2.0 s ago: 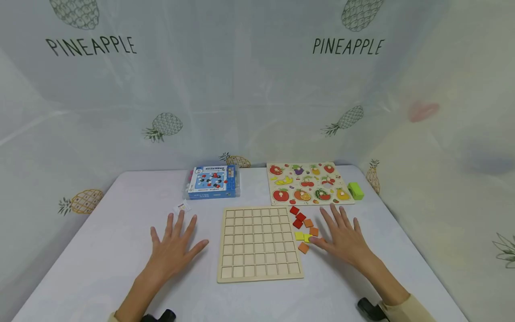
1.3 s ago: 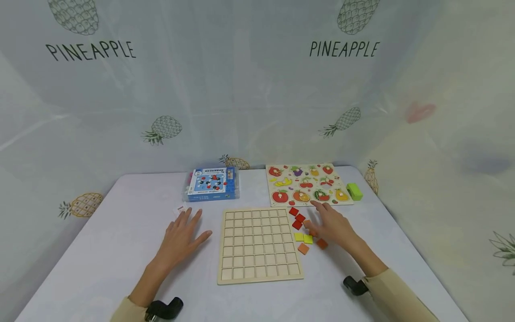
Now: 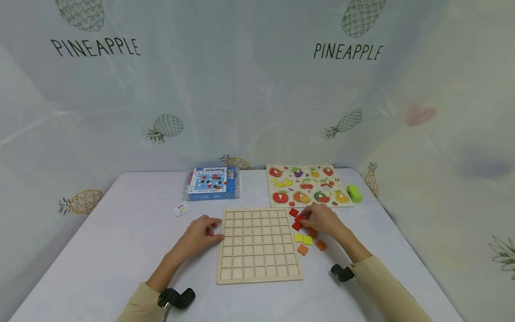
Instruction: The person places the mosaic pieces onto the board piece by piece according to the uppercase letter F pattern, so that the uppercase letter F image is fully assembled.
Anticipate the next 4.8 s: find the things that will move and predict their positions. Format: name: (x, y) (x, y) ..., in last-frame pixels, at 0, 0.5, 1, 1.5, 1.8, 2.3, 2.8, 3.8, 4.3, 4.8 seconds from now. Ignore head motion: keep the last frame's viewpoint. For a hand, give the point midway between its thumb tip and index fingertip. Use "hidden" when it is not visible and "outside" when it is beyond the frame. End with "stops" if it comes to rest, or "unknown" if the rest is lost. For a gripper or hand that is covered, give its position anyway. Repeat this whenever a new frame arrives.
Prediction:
red square tile: (299, 219) (299, 219) (299, 219) (299, 218) (299, 219) (293, 219) (281, 220) (267, 221) stops
right hand: (303, 223) (302, 223) (302, 224) (301, 224) (301, 223) (296, 224) (283, 225) (268, 225) stops

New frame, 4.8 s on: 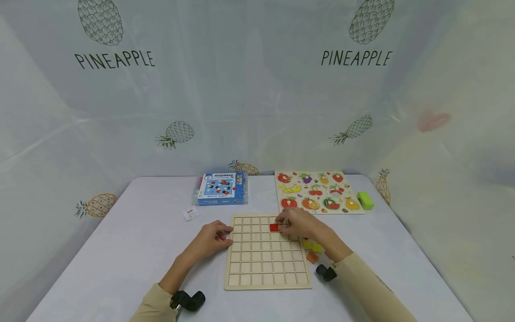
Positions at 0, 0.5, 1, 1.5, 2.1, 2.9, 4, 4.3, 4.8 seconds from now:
red square tile: hidden hidden (305, 232) (305, 232) (305, 232) (301, 228) (280, 227) (274, 227) (267, 228)
right hand: (279, 229) (296, 232) (305, 238) (307, 238) (307, 237) (303, 233) (281, 232) (274, 233) (267, 232)

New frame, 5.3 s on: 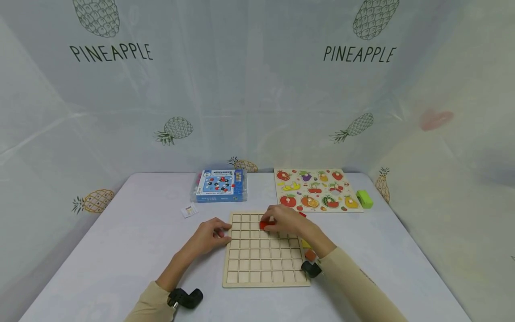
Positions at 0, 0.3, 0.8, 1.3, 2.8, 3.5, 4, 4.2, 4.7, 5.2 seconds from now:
red square tile: (303, 215) (303, 215) (303, 215) (303, 215) (301, 216) (301, 216) (286, 213) (278, 215) (263, 218) (257, 223)
right hand: (264, 229) (264, 229) (264, 229) (265, 228) (305, 221) (304, 221) (288, 218) (280, 219) (265, 222) (257, 227)

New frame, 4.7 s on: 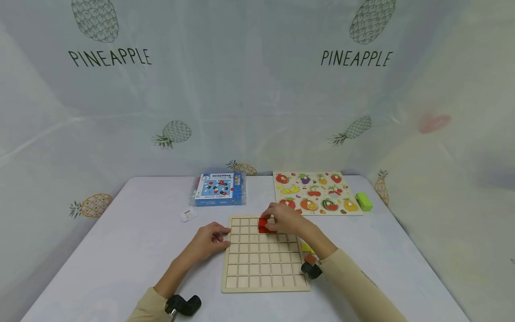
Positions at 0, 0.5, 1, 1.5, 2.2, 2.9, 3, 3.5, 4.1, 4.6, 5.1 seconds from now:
red square tile: (262, 222) (256, 227) stops
right hand: (264, 225) (257, 231) (254, 232) (254, 232) (260, 229) (307, 233) (311, 234) (322, 237) (321, 238) (321, 238) (317, 236)

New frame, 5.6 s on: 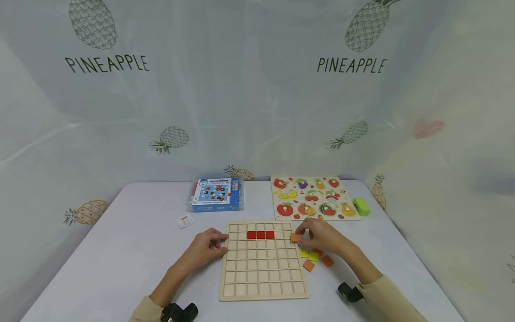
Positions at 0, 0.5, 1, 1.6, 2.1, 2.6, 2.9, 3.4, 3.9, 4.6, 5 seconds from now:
orange square tile: (295, 238) (275, 240) (257, 244) (251, 244) stops
right hand: (299, 244) (279, 245) (260, 247) (254, 247) (255, 246) (254, 246) (254, 246) (264, 243) (300, 243) (321, 255) (320, 254)

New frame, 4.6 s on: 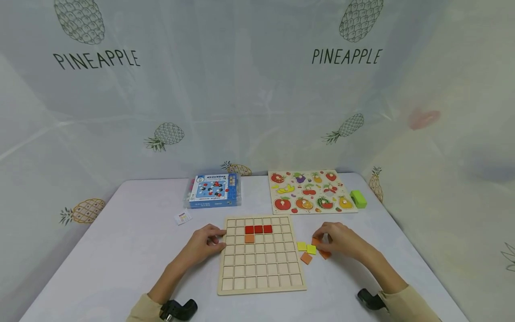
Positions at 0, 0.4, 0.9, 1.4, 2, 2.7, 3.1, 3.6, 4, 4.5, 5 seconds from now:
orange square tile: (316, 241) (316, 241) (316, 240) (315, 240) (311, 238) (297, 234) (286, 236) (275, 239) (266, 243) (253, 247) (249, 247)
right hand: (318, 247) (318, 247) (318, 246) (317, 247) (314, 243) (298, 239) (287, 241) (275, 244) (266, 247) (252, 250) (249, 252)

